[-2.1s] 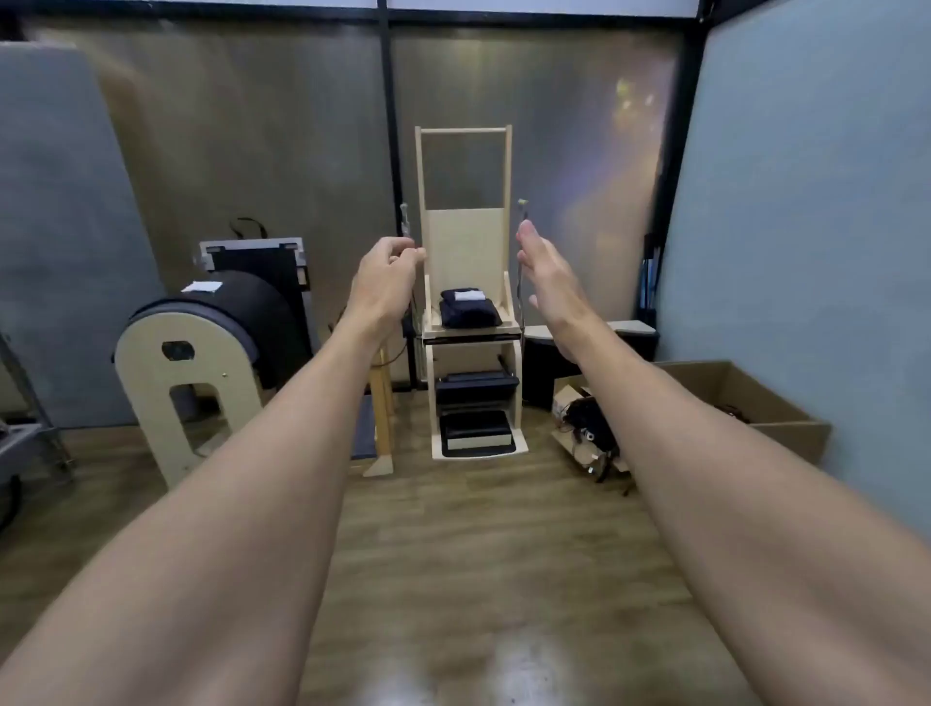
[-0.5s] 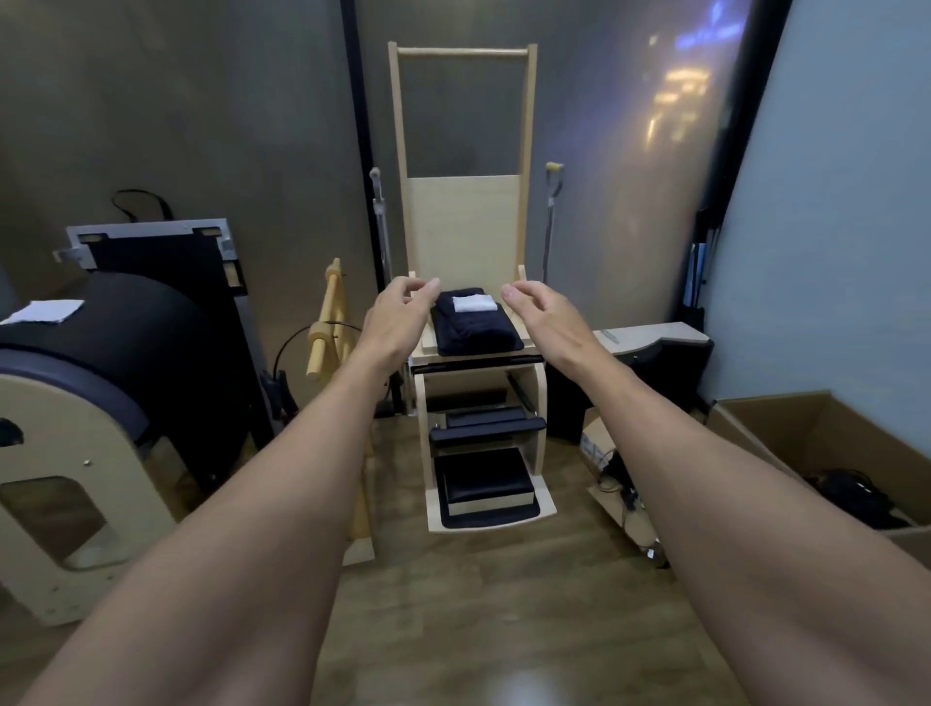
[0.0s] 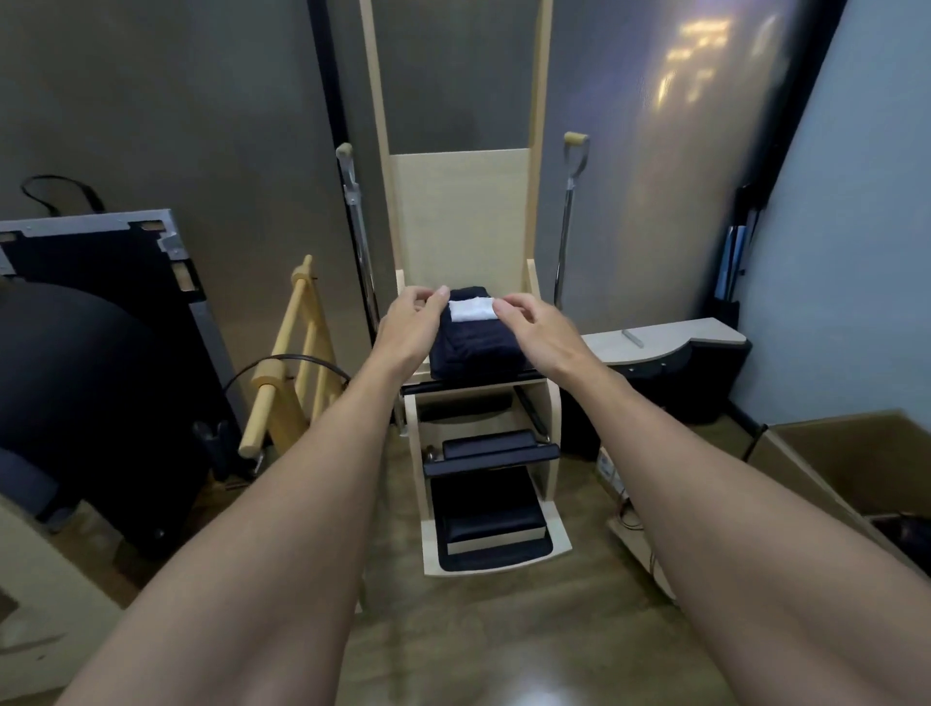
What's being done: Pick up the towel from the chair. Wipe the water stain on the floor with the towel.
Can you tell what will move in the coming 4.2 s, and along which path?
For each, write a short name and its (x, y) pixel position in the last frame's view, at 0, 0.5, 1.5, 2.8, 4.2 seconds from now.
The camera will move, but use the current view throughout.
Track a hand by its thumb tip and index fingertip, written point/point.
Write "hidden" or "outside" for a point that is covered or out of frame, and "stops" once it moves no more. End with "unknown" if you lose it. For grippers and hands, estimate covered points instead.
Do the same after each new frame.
small white towel: (473, 309) (473, 309) (473, 302) (607, 257) outside
left hand: (445, 283)/(440, 292) (435, 243)/(437, 255) (461, 300)/(455, 305) (596, 228)/(601, 227) outside
right hand: (496, 298)/(496, 298) (473, 257)/(476, 260) (493, 294)/(501, 293) (636, 243)/(640, 251) outside

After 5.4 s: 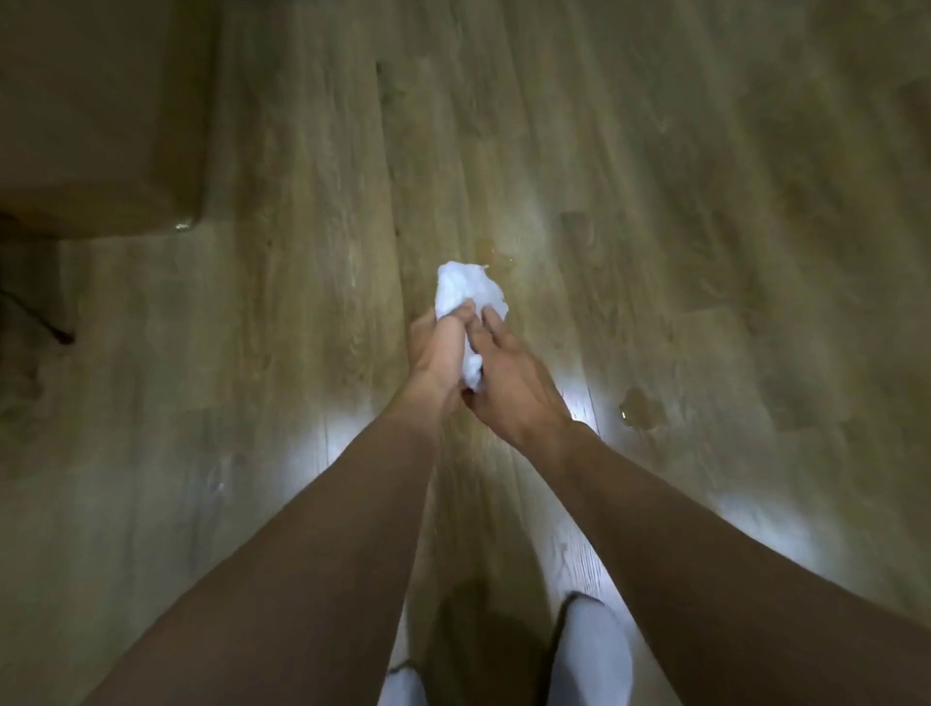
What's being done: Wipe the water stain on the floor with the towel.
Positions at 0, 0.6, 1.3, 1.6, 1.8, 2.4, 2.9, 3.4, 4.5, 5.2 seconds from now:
small white towel: (468, 309) (383, 317) (369, 415) (375, 414) (377, 409) (382, 377) (383, 394) (384, 416) (401, 315) (423, 312)
left hand: (475, 305)/(483, 314) (364, 324)/(368, 327) (334, 357)/(339, 339) (335, 381)/(332, 358) (331, 392)/(327, 358) (316, 392)/(318, 353) (326, 391)/(326, 358) (338, 387)/(341, 358) (353, 369)/(344, 353) (386, 351)/(368, 329)
right hand: (467, 386)/(464, 304) (403, 355)/(369, 314) (381, 428)/(355, 408) (390, 448)/(366, 421) (390, 416)/(367, 398) (396, 398)/(364, 366) (397, 411)/(365, 386) (395, 434)/(367, 412) (409, 337)/(394, 301) (428, 333)/(412, 297)

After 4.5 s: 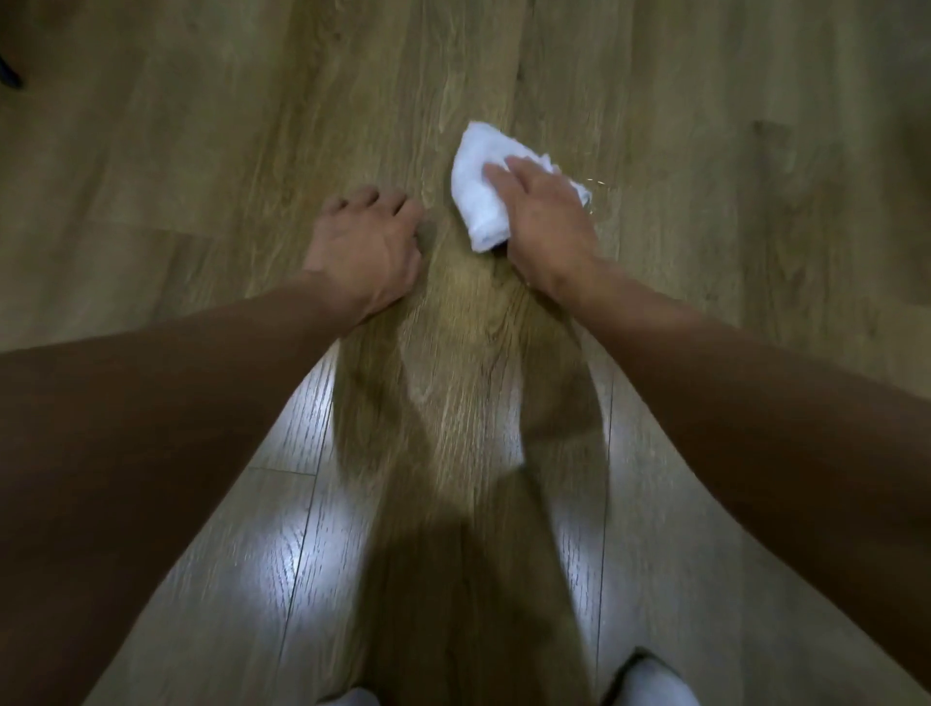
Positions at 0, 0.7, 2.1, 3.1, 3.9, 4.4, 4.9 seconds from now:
small white towel: (502, 185) (535, 190) (535, 185) (565, 172) (550, 216) (557, 221) (579, 237)
left hand: (412, 239)/(403, 215) (466, 229)/(447, 192) (468, 220)/(451, 200) (475, 219)/(452, 195) (469, 220)/(453, 202) (469, 219)/(451, 205) (516, 181)/(485, 144)
right hand: (503, 220)/(497, 161) (532, 224)/(526, 162) (526, 219)/(519, 165) (552, 213)/(543, 148) (552, 237)/(529, 194) (569, 261)/(544, 201) (586, 289)/(560, 223)

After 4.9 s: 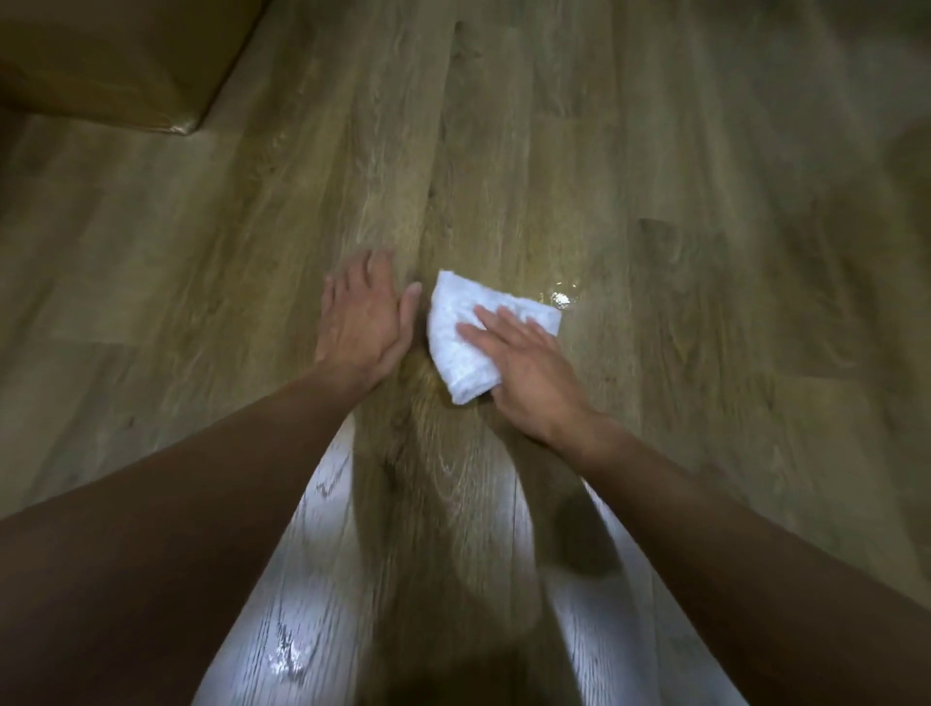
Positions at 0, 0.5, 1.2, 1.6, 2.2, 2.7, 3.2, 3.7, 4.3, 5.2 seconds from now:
small white towel: (480, 330) (539, 344) (565, 336) (545, 277) (591, 276) (600, 292) (593, 326) (594, 315) (645, 328) (682, 286)
left hand: (411, 287)/(387, 256) (518, 366)/(506, 347) (556, 365)/(559, 301) (519, 297)/(509, 280) (592, 305)/(576, 297) (589, 316)/(577, 295) (582, 363)/(580, 318) (596, 367)/(584, 319) (651, 373)/(634, 331) (678, 314)/(658, 273)
right hand: (493, 377)/(462, 319) (518, 395)/(523, 345) (557, 378)/(553, 322) (532, 308)/(528, 266) (604, 321)/(590, 271) (594, 335)/(592, 279) (603, 375)/(591, 316) (613, 366)/(597, 318) (672, 385)/(651, 334) (699, 315)/(675, 294)

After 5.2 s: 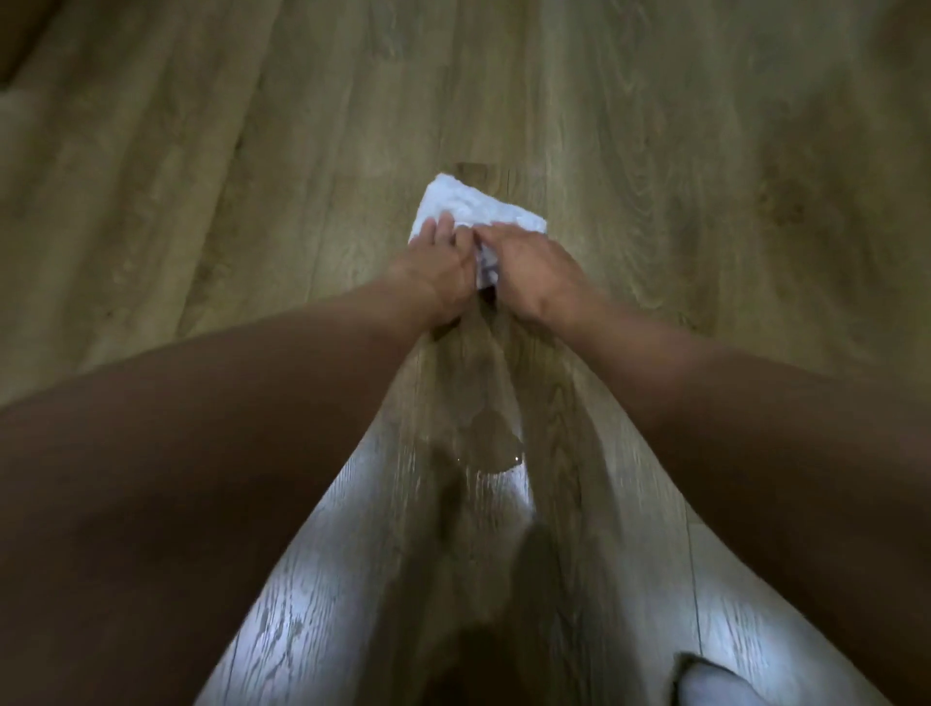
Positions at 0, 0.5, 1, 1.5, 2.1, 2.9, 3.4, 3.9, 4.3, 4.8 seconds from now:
small white towel: (471, 227) (482, 253) (526, 273) (533, 247) (586, 249) (615, 248) (648, 274) (662, 252) (659, 193) (716, 223)
left hand: (464, 256)/(453, 216) (487, 298)/(473, 247) (519, 304)/(516, 264) (533, 286)/(515, 249) (578, 295)/(563, 265) (613, 287)/(594, 257) (640, 314)/(636, 272) (672, 296)/(660, 246) (675, 229)/(649, 189) (717, 265)/(715, 220)
right hand: (485, 256)/(470, 236) (507, 288)/(483, 251) (548, 325)/(532, 275) (563, 298)/(541, 250) (610, 301)/(594, 256) (638, 293)/(620, 252) (678, 329)/(656, 278) (696, 296)/(676, 254) (691, 204)/(656, 195) (729, 266)/(729, 238)

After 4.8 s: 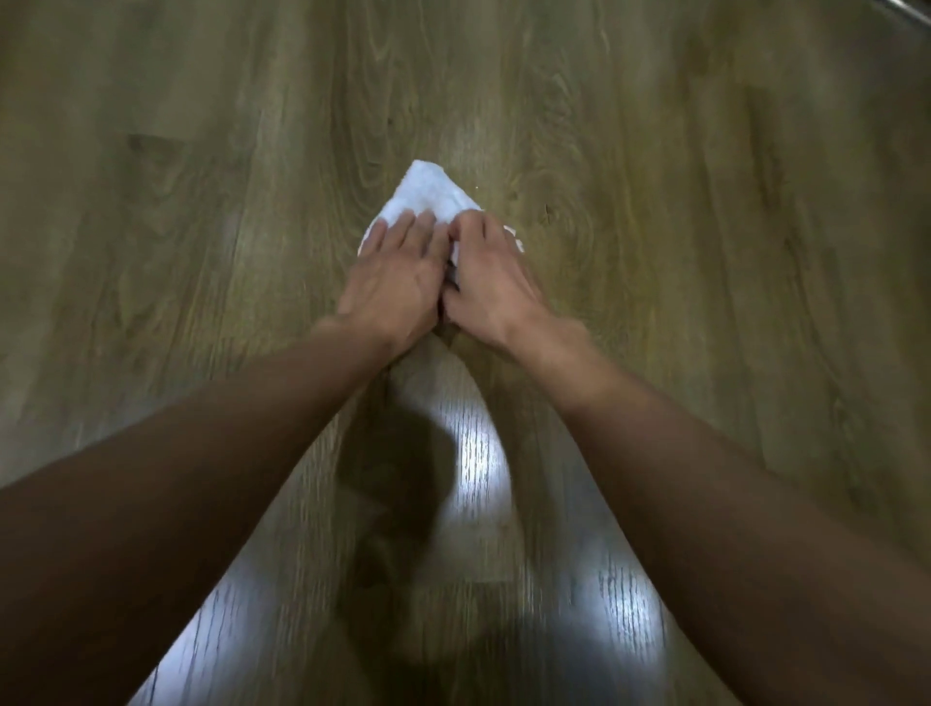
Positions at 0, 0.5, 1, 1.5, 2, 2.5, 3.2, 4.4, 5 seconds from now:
small white towel: (435, 224) (469, 256) (467, 257) (490, 267) (487, 224) (488, 236) (523, 297) (565, 257) (623, 264)
left hand: (438, 273)/(444, 219) (456, 289)/(486, 262) (488, 283)/(500, 244) (504, 307)/(518, 243) (503, 254)/(513, 201) (507, 256)/(519, 213) (515, 325)/(516, 276) (557, 284)/(554, 240) (608, 293)/(614, 253)
right hand: (448, 275)/(456, 241) (466, 295)/(480, 273) (501, 228)/(489, 216) (539, 255)/(531, 240) (534, 214)/(527, 193) (544, 225)/(537, 212) (564, 336)/(556, 333) (587, 296)/(574, 242) (644, 306)/(637, 253)

